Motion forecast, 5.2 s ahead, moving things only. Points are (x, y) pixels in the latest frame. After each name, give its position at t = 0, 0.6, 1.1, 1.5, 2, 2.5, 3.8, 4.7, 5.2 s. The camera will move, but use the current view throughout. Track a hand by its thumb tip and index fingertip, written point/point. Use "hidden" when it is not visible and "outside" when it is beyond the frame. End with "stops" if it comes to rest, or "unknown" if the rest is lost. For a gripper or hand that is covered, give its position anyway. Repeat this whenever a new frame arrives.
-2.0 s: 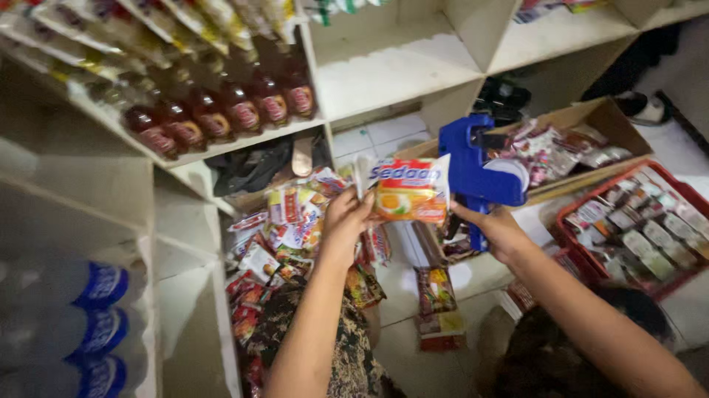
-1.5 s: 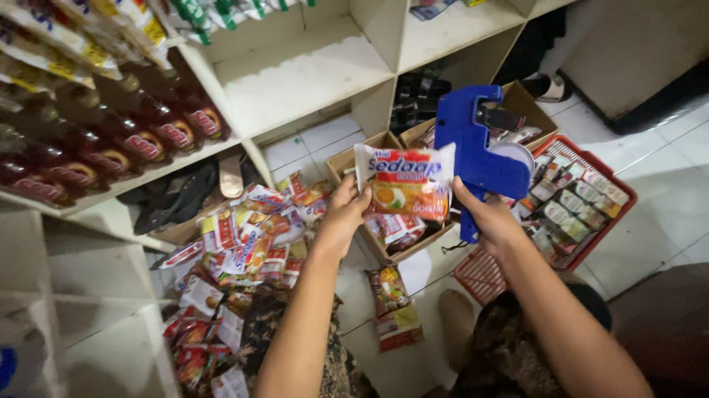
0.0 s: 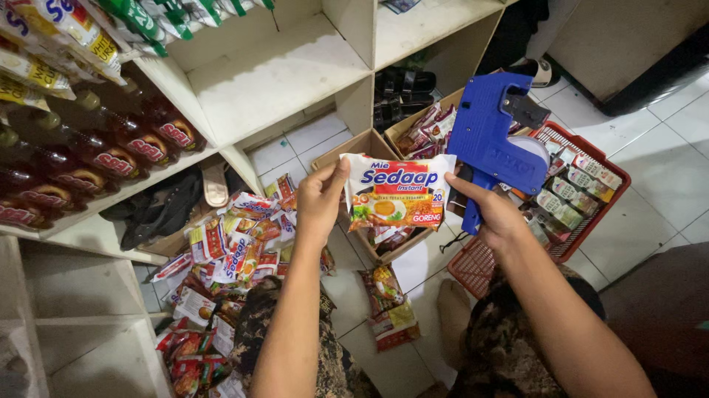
blue price label gun: (494, 139) (496, 139) (481, 146) (486, 139) (450, 167) (425, 186) (436, 178) stops
Mie Sedaap noodle packet: (398, 191) (396, 172) (395, 181) (380, 181) (350, 157) (357, 155) (353, 151) (366, 158) (323, 146)
left hand: (345, 162)/(353, 170) (360, 174)/(364, 179) (361, 183)/(360, 193) (338, 182)/(334, 192) (317, 165)/(315, 183) (329, 164)/(328, 178) (324, 162)/(324, 178) (350, 172)/(351, 185) (294, 165)/(295, 180)
right hand: (450, 181)/(452, 173) (456, 179)/(454, 167) (444, 190)/(447, 182) (448, 187)/(450, 177) (427, 205)/(433, 203) (407, 221)/(413, 213) (412, 220)/(416, 219) (415, 217)/(417, 217) (422, 217)/(424, 203)

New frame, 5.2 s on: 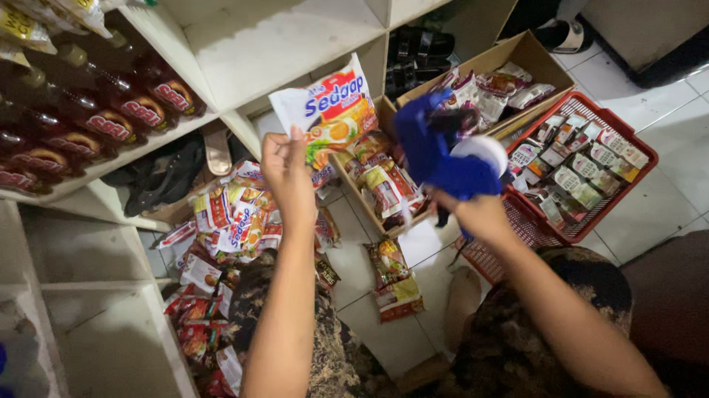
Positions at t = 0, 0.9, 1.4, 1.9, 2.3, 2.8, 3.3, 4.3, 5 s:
blue price label gun: (449, 155) (457, 154) (464, 205) (434, 257) (444, 245) (494, 149) (503, 104) (516, 100) (555, 97)
Mie Sedaap noodle packet: (329, 114) (367, 154) (367, 154) (367, 154) (367, 154) (367, 154) hidden hidden hidden
Mie Sedaap noodle packet: (399, 300) (399, 300) (399, 300) (396, 290) (399, 282) (413, 249) (415, 158) (408, 145) (436, 133)
left hand: (297, 133)/(298, 150) (356, 199)/(352, 189) (376, 270)/(373, 264) (393, 299)/(384, 294) (386, 289)/(376, 286) (350, 212)/(351, 202) (344, 148)/(349, 137) (348, 123)/(350, 127) (378, 146)/(367, 150)
right hand: (431, 194)/(435, 179) (438, 189)/(444, 182) (439, 235)/(445, 231) (418, 275)/(421, 271) (422, 268)/(423, 262) (460, 188)/(453, 180) (448, 158)/(447, 142) (457, 154)/(465, 133) (478, 148)/(482, 132)

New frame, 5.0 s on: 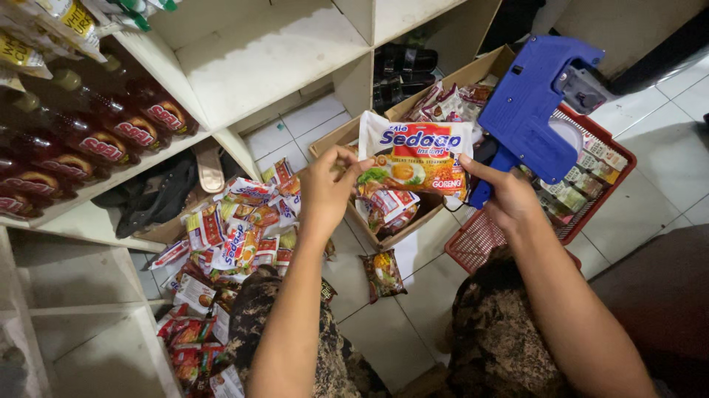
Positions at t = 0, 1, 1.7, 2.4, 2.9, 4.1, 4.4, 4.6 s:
blue price label gun: (534, 111) (510, 114) (414, 181) (431, 165) (456, 155) (426, 171) stops
Mie Sedaap noodle packet: (414, 157) (395, 170) (349, 136) (349, 140) (337, 142) (358, 143) stops
left hand: (368, 163)/(358, 167) (343, 145)/(350, 142) (310, 135)/(318, 131) (315, 136)/(322, 133) (295, 133)/(304, 126) (325, 138)/(335, 137) (320, 141)/(330, 140) (314, 145)/(326, 143)
right hand: (464, 161)/(468, 145) (453, 167)/(460, 150) (403, 213)/(417, 185) (415, 211)/(418, 213) (445, 197)/(439, 207) (416, 211)/(425, 207) (418, 212)/(424, 208) (416, 214)/(417, 204)

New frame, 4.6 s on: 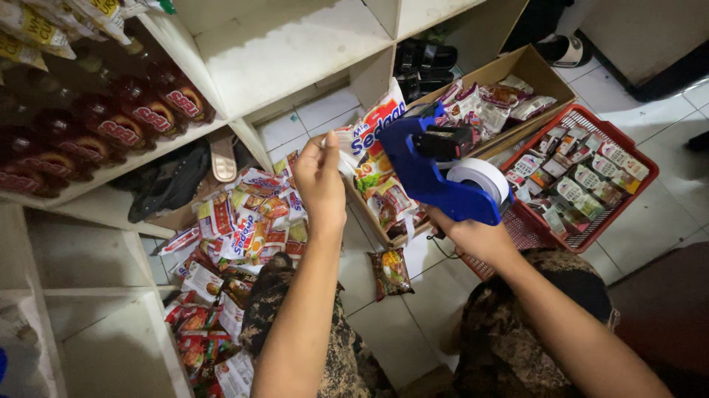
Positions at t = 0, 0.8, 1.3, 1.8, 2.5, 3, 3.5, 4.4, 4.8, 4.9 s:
blue price label gun: (438, 171) (468, 156) (456, 121) (447, 138) (364, 166) (351, 175) (366, 160) (454, 139) (455, 121) (469, 116)
Mie Sedaap noodle packet: (370, 137) (357, 135) (389, 158) (385, 183) hidden hidden hidden hidden hidden hidden
Mie Sedaap noodle packet: hidden hidden hidden (314, 189) (314, 189) (317, 196) (308, 203) (385, 200) (378, 183) (384, 175)
left hand: (331, 135)/(341, 134) (298, 126)/(307, 126) (346, 150)/(352, 149) (376, 198)/(349, 174) (298, 214)/(281, 208) (306, 209)/(301, 207) (286, 202)/(286, 192) (371, 194)/(381, 179) (358, 166)/(362, 145) (356, 157)/(357, 132)
right hand: (428, 209)/(429, 199) (444, 201)/(451, 183) (423, 165)/(432, 154) (430, 182)/(439, 174) (347, 201)/(352, 194) (332, 204)/(336, 194) (348, 198)/(347, 187) (427, 183)/(432, 169) (418, 173)/(424, 160) (428, 166)/(432, 157)

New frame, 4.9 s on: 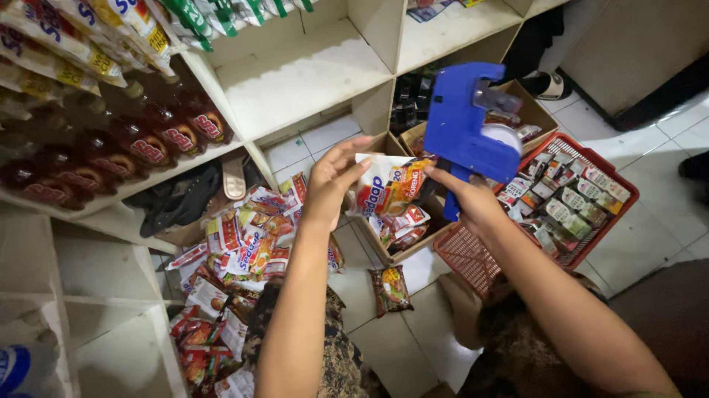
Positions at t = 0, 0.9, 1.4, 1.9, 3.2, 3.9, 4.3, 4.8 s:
blue price label gun: (468, 127) (537, 123) (511, 117) (504, 130) (461, 149) (447, 166) (443, 164) (440, 161)
Mie Sedaap noodle packet: (390, 184) (428, 140) (412, 167) (362, 137) (374, 136) (381, 139) (378, 137) (373, 143)
left hand: (367, 163)/(367, 141) (394, 159)/(388, 145) (386, 156)/(382, 153) (323, 129)/(334, 131) (339, 133)/(344, 127) (354, 136)/(362, 133) (349, 138)/(357, 133) (343, 142)/(351, 138)
right hand: (431, 172)/(435, 165) (491, 150)/(488, 152) (468, 162)/(475, 147) (470, 181)/(466, 177) (445, 193)/(441, 199) (435, 202)/(440, 195) stops

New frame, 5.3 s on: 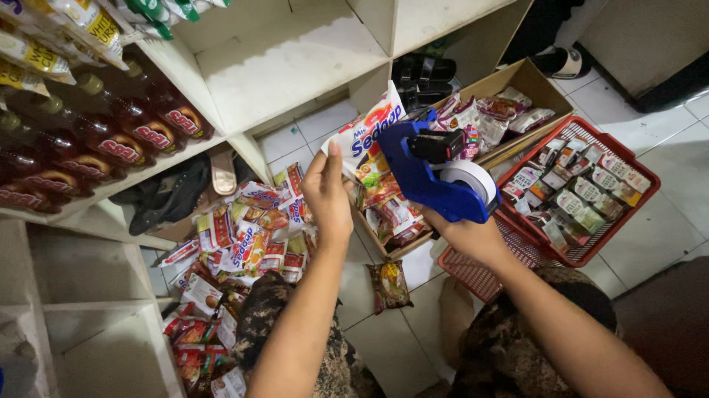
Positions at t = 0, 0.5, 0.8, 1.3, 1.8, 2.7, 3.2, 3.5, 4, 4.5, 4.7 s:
blue price label gun: (435, 175) (435, 181) (443, 183) (470, 163) (446, 168) (421, 188) (462, 144) (476, 130) (460, 145) (451, 153) (419, 165)
Mie Sedaap noodle packet: (368, 135) (367, 130) (367, 123) (369, 127) (381, 128) (340, 130) (360, 142) (379, 152) (392, 172) (367, 174) (367, 174)
left hand: (334, 149)/(345, 146) (324, 147)/(337, 143) (323, 137)/(336, 136) (325, 135)/(336, 132) (345, 138)/(361, 147) (298, 144)/(309, 136) (305, 133)/(317, 128) (325, 138)/(335, 127) (373, 180)/(368, 171) (363, 199)/(342, 184) (350, 202)/(338, 187)
right hand: (422, 212)/(425, 203) (428, 210)/(430, 202) (434, 215)/(439, 204) (447, 213)/(444, 223) (431, 209)/(438, 203) (418, 225)/(419, 214) (427, 184)/(437, 171) (432, 173)/(438, 157) (431, 176)/(436, 171) (427, 181)/(430, 178) (403, 203)/(404, 199)

